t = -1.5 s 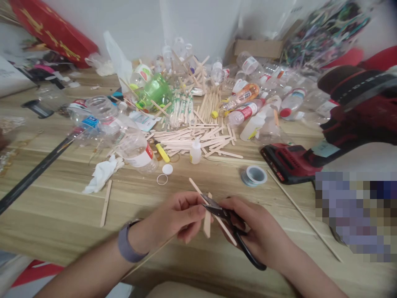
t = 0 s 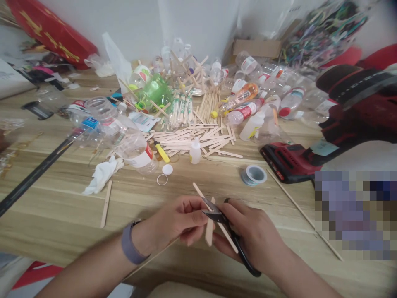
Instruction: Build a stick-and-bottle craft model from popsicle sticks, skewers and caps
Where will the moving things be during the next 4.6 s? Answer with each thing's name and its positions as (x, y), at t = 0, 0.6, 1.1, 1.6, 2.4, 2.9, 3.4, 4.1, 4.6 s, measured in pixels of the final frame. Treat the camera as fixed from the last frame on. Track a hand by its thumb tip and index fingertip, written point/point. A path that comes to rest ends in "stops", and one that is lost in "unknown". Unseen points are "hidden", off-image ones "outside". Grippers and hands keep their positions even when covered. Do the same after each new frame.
black scissors: (223, 220) (224, 222) (224, 223) (225, 224) (223, 219) (225, 225) (245, 212) (228, 219) (228, 221)
left hand: (213, 213)/(210, 224) (215, 217)/(213, 229) (215, 218)/(212, 234) (215, 219)/(211, 233) (213, 217)/(212, 225) (216, 224)/(214, 230) unknown
right hand: (214, 229)/(214, 217) (220, 228)/(214, 218) (225, 229)/(213, 218) (226, 226)/(217, 219) (213, 230)/(214, 215) (224, 224)/(216, 217) (227, 209)/(232, 206) (223, 223)/(216, 216) (224, 220)/(224, 221)

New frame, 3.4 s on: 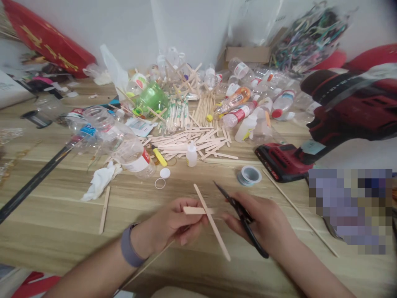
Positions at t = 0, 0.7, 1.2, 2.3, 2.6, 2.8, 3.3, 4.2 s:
black scissors: (240, 212) (224, 220) (224, 222) (225, 187) stops
popsicle stick cross on a skewer: (207, 218) (204, 214) (203, 216) (211, 212) (210, 213) (210, 217) (210, 217) (204, 200)
right hand: (223, 209)/(228, 206) (220, 224)/(213, 217) (220, 220)/(221, 222) (216, 224)/(203, 196) (214, 228)/(201, 201) (215, 233)/(202, 203) (215, 234)/(201, 206) (215, 217)/(204, 201)

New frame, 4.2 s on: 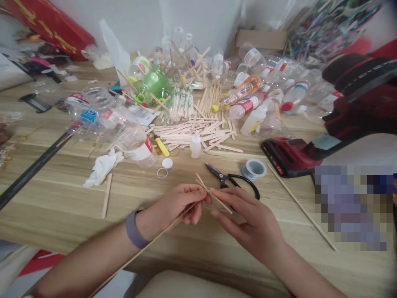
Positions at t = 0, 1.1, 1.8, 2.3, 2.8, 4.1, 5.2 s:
popsicle stick cross on a skewer: (207, 191) (217, 192) (211, 189) (212, 190) (209, 196) (208, 198) (198, 183)
left hand: (211, 190)/(210, 206) (214, 192)/(216, 193) (209, 190)/(209, 200) (212, 190)/(208, 203) (209, 192)/(206, 204) (208, 195)/(205, 205) (198, 181)/(193, 192)
right hand: (218, 207)/(208, 192) (223, 180)/(225, 198) (209, 191)/(207, 207) (210, 193)/(209, 210) (207, 198)/(209, 211) (203, 200)/(206, 214) (228, 182)/(224, 199)

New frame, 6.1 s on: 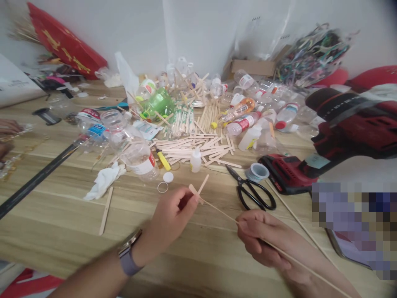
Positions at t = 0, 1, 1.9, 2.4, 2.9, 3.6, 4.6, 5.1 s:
black scissors: (246, 185) (246, 185) (246, 185) (246, 185) (246, 185) (240, 193) (260, 189) (247, 217)
popsicle stick cross on a skewer: (200, 198) (246, 166) (204, 167) stops
white bottle cap: (168, 177) (186, 178) (202, 231) (197, 204) (196, 202) (197, 209) (188, 198) (196, 204)
left hand: (196, 195)/(195, 206) (183, 176)/(187, 181) (199, 223)/(204, 220) (194, 191)/(206, 208) (193, 188)/(204, 210) (197, 194)/(209, 217) (185, 184)/(201, 207) (192, 191)/(204, 205)
right hand: (234, 221)/(253, 248) (245, 190)/(240, 206) (205, 168)/(205, 173) unknown

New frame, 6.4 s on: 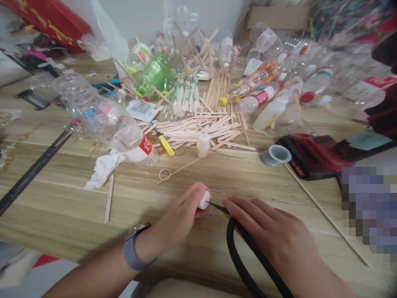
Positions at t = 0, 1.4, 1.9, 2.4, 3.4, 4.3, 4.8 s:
black scissors: (237, 222) (234, 234) (235, 238) (230, 226) (217, 227) (226, 218) (231, 234)
white bottle cap: (205, 199) hidden hidden hidden hidden (197, 200) (195, 203)
left hand: (201, 185)/(205, 205) (197, 196)/(202, 208) (197, 195)/(202, 208) (193, 189)/(197, 203) (194, 190)/(199, 204) (190, 194)/(197, 208) (190, 199)/(199, 206)
right hand: (249, 218)/(224, 207) (216, 220)/(221, 250) (214, 219)/(217, 252) (209, 214)/(213, 239) (224, 218)/(219, 222) (210, 220)/(212, 236) (206, 217)/(211, 254)

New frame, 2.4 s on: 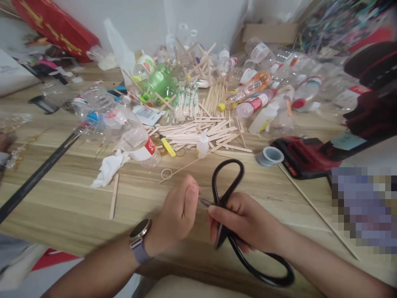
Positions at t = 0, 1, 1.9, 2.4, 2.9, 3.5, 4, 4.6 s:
black scissors: (227, 219) (216, 221) (223, 211) (227, 224) (227, 223) (230, 227) (229, 219) (248, 195)
white bottle cap: hidden hidden (198, 196) (195, 198) (195, 196) (194, 199) (197, 194) (191, 185)
left hand: (193, 185)/(197, 199) (194, 186)/(199, 200) (190, 189)/(197, 203) (190, 193)/(199, 201) (191, 192)/(199, 198) (192, 198)/(200, 200) (194, 194)/(201, 200) (188, 169)/(198, 187)
right hand: (208, 208)/(212, 233) (222, 213)/(218, 217) (209, 213)/(211, 230) (205, 210)/(211, 245) (203, 207)/(209, 243) (203, 211)/(208, 254) (208, 210)/(215, 242) (225, 177)/(224, 198)

